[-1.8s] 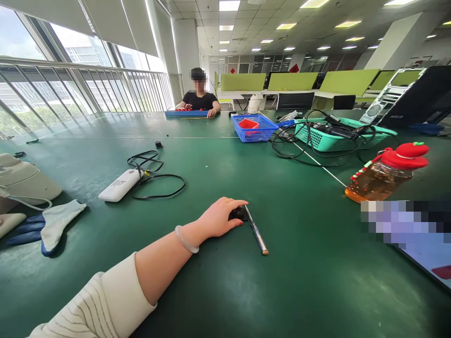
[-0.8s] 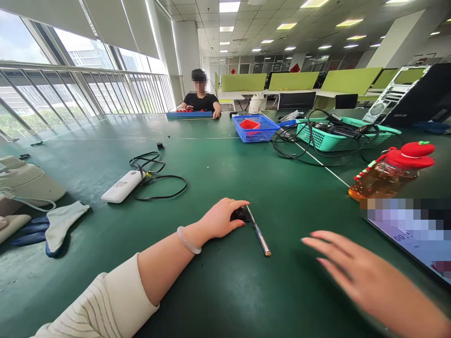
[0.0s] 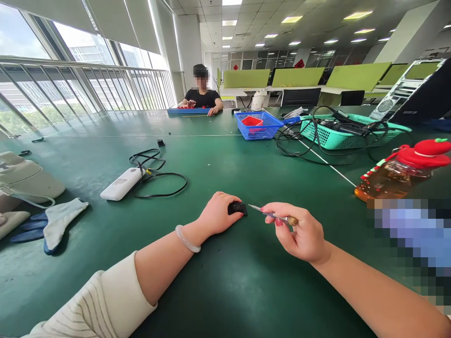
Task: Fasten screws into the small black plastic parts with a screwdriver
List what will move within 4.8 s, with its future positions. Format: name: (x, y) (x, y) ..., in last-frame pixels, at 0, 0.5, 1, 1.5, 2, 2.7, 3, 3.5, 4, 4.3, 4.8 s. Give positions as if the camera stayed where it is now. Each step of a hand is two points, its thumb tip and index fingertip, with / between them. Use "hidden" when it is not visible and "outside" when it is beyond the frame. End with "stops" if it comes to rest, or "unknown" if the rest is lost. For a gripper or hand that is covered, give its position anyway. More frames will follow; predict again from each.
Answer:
clear-handled screwdriver: (275, 215) (258, 230) (253, 238) (257, 232) (272, 199) (272, 197) (271, 199) (268, 195) (268, 196) (267, 197) (281, 200)
right hand: (274, 220)/(271, 214) (262, 235)/(255, 238) (256, 245)/(247, 247) (261, 236)/(252, 240) (278, 193)/(278, 195) (279, 189)/(279, 192) (275, 195)/(275, 197) (275, 185)/(275, 188) (273, 189)/(277, 187) (275, 188)/(277, 189) (283, 196)/(284, 190)

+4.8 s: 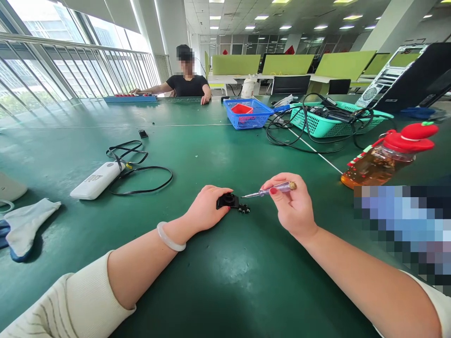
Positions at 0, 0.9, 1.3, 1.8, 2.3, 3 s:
clear-handled screwdriver: (269, 192) (259, 201) (252, 210) (258, 200) (272, 194) (274, 194)
left hand: (227, 207)/(233, 193) (229, 209)/(234, 193) (232, 212)/(235, 194) (232, 210)/(236, 194) (224, 195)/(234, 184) (229, 199)/(230, 188)
right hand: (271, 188)/(273, 181) (258, 200)/(256, 197) (248, 215)/(247, 212) (255, 201)/(255, 203) (272, 196)/(269, 193) (276, 185)/(273, 186)

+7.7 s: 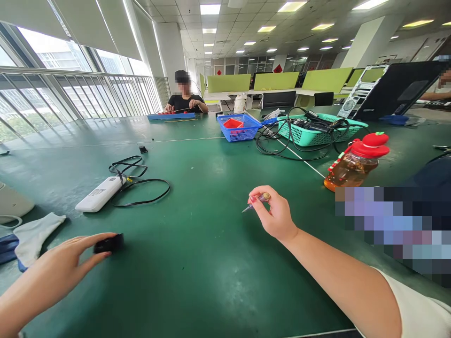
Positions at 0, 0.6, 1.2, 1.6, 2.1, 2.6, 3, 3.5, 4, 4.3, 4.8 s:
clear-handled screwdriver: (256, 203) (249, 205) (236, 225) (234, 227) (234, 230) (236, 223) (239, 218) (250, 197) (255, 191) stops
right hand: (253, 197)/(251, 198) (244, 204)/(238, 201) (232, 232)/(227, 233) (235, 232)/(225, 236) (233, 237)/(228, 242) (232, 229)/(229, 228) (242, 216)/(234, 219) (252, 197)/(251, 192) (259, 183)/(265, 182) (260, 182)/(266, 183) (256, 186)/(260, 186)

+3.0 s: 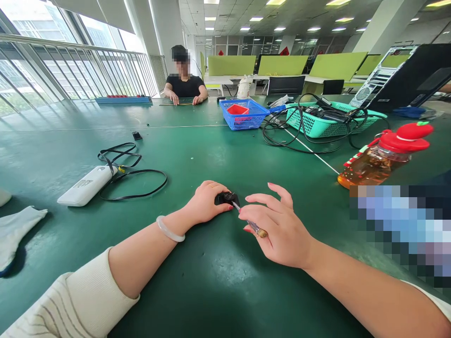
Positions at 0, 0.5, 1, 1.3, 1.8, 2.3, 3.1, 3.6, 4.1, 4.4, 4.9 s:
clear-handled screwdriver: (249, 221) (262, 196) (264, 188) (264, 187) (265, 186) (265, 189) (260, 192) (263, 192) (268, 192) (273, 201) (260, 231)
black plastic housing: (226, 199) (226, 198) (227, 199) (227, 199) (228, 201) (230, 204) (232, 211) (232, 211) (232, 211) (230, 206) (228, 203)
left hand: (231, 207)/(231, 196) (232, 207)/(231, 196) (232, 207)/(231, 196) (232, 207)/(231, 196) (233, 208)/(232, 198) (235, 214)/(234, 202) (237, 222)/(237, 209) (238, 222)/(237, 208) (238, 222)/(237, 209) (236, 216)/(235, 205) (235, 213)/(234, 202)
right hand: (252, 219)/(243, 223) (264, 196)/(263, 190) (271, 179)/(277, 178) (272, 178)/(277, 178) (270, 184)/(273, 183) (271, 183)/(274, 184) (267, 180)/(268, 183) (271, 179)/(271, 183) (274, 179)/(273, 187) (270, 192)/(272, 204) (251, 236)/(259, 241)

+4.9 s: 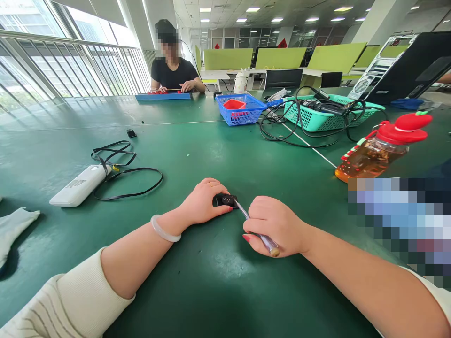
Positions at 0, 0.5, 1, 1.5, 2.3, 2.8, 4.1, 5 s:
clear-handled screwdriver: (256, 227) (269, 199) (272, 195) (262, 188) (264, 191) (265, 192) (261, 196) (269, 208)
left hand: (231, 209)/(230, 199) (231, 210)/(230, 199) (232, 210)/(230, 199) (231, 209)/(230, 199) (232, 209)/(230, 199) (232, 217)/(232, 205) stops
right hand: (247, 232)/(255, 237) (264, 189)/(267, 210) (273, 176)/(271, 203) (253, 188)/(257, 190) (256, 183)/(264, 195) (259, 185)/(268, 193) (255, 179)/(262, 195) (259, 199)/(265, 214)

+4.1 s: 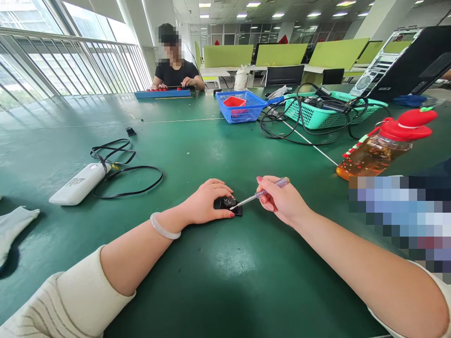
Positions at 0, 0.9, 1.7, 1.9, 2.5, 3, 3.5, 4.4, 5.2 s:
clear-handled screwdriver: (261, 194) (269, 205) (269, 208) (264, 211) (255, 217) (262, 205) (265, 194) (283, 186) (289, 187)
black plastic housing: (228, 206) (228, 204) (228, 204) (228, 204) (229, 201) (229, 201) (232, 194) (227, 198) (228, 205)
small black insert with metal contacts: hidden (236, 195) (261, 193) (261, 193) (261, 193) hidden hidden (258, 199) (251, 210)
left hand: (234, 217)/(233, 203) (234, 216)/(233, 203) (234, 221)/(234, 201) (232, 217)/(236, 200) (235, 214)/(236, 198) (234, 213)/(236, 197) (230, 198)/(236, 182) (230, 199)/(236, 188) (236, 212)/(243, 195)
right hand: (256, 177)/(262, 192) (259, 197)/(265, 212) (252, 201)/(269, 214) (251, 205)/(267, 216) (243, 213)/(252, 223) (248, 198)/(259, 212) (257, 193)/(258, 199) (275, 172)/(278, 194) (282, 172)/(279, 195)

